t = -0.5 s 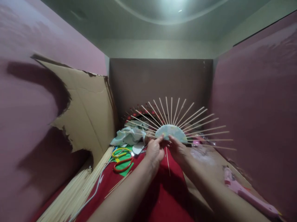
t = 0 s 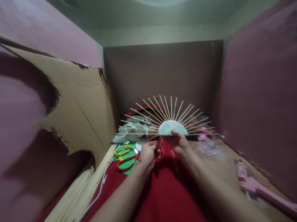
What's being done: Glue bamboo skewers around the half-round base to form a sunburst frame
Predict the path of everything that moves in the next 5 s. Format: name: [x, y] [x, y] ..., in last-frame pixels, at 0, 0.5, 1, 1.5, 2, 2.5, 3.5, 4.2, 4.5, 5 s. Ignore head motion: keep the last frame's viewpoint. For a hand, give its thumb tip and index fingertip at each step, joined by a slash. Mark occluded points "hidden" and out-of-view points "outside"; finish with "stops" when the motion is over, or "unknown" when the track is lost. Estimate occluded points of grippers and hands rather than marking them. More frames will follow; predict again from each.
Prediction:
half-round base with radiating bamboo skewers: [173, 128] [171, 134] [173, 135] [173, 135] [173, 136] [171, 138] [171, 135] [174, 131] [171, 130] [170, 130]
left hand: [161, 144]/[159, 144] [169, 147]/[166, 153] [165, 144]/[164, 148] [174, 156]/[172, 154] [179, 162]/[179, 165] [181, 166]/[179, 168] [165, 161]/[165, 161] [163, 157]/[168, 148] [167, 167]/[172, 167] [159, 149]/[160, 150]
right hand: [171, 132]/[172, 129] [170, 137]/[169, 134] [171, 138]/[172, 137] [172, 138]/[171, 136] [173, 141]/[169, 136] [172, 143]/[170, 139] [171, 140]/[170, 135] [173, 134]/[169, 131] [172, 132]/[164, 132] [172, 131]/[165, 132]

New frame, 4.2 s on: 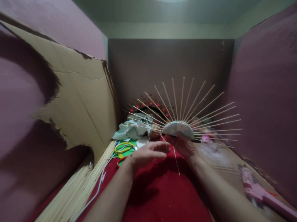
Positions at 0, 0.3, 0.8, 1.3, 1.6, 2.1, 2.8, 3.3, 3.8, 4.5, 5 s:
half-round base with radiating bamboo skewers: [178, 130] [175, 129] [174, 129] [172, 131] [169, 135] [167, 141] [160, 142] [156, 135] [144, 129] [153, 134] [159, 137]
left hand: [167, 156]/[172, 148] [169, 167]/[175, 167] [161, 148]/[162, 149] [162, 136]/[163, 141] [160, 133]/[166, 138] [159, 133]/[169, 138] unknown
right hand: [178, 133]/[173, 130] [177, 131]/[168, 131] [177, 130]/[168, 131] [178, 131]/[170, 136] [175, 134]/[167, 138] [170, 138]/[165, 143] [160, 139]/[161, 147] unknown

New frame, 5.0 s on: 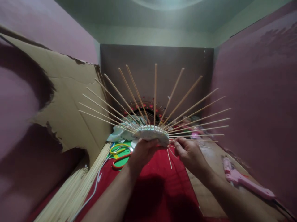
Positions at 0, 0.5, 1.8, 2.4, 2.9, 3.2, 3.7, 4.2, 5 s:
half-round base with radiating bamboo skewers: [151, 135] [150, 133] [158, 138] [154, 133] [154, 133] [153, 133] [152, 133] [151, 133] [150, 133]
pink hot glue gun: [237, 177] [237, 177] [233, 164] [197, 145] [195, 144] [197, 144] [197, 147] stops
left hand: [160, 141]/[161, 137] [156, 136]/[156, 135] [163, 141]/[159, 134] [158, 136]/[154, 128] [158, 136]/[154, 127] [157, 137]/[153, 127] [156, 136]/[151, 126] [154, 135]/[151, 126] [151, 136]/[150, 125]
right hand: [172, 141]/[172, 149] [177, 159]/[178, 169] [224, 174]/[208, 163] [190, 149]/[180, 136] [190, 150]/[191, 162] [192, 150]/[194, 163] [193, 153]/[197, 164] [194, 153]/[185, 151] [195, 157]/[187, 153]

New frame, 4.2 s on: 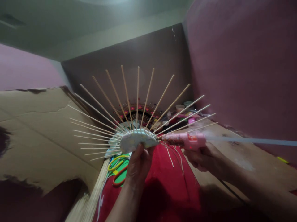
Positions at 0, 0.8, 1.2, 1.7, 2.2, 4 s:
half-round base with radiating bamboo skewers: [138, 140] [138, 140] [138, 140] [139, 139] [138, 139] [145, 146]
pink hot glue gun: [188, 141] [189, 141] [189, 141] [189, 141] [188, 142] [195, 144]
left hand: [142, 141]/[136, 132] [140, 142]/[136, 131] [140, 143]/[136, 131] [140, 143]/[138, 131] [140, 143]/[136, 130] [142, 149]/[143, 142]
right hand: [183, 150]/[175, 150] [184, 155]/[177, 152] [183, 155]/[171, 143] [183, 154]/[173, 145] [183, 155]/[171, 143] [187, 155]/[173, 140]

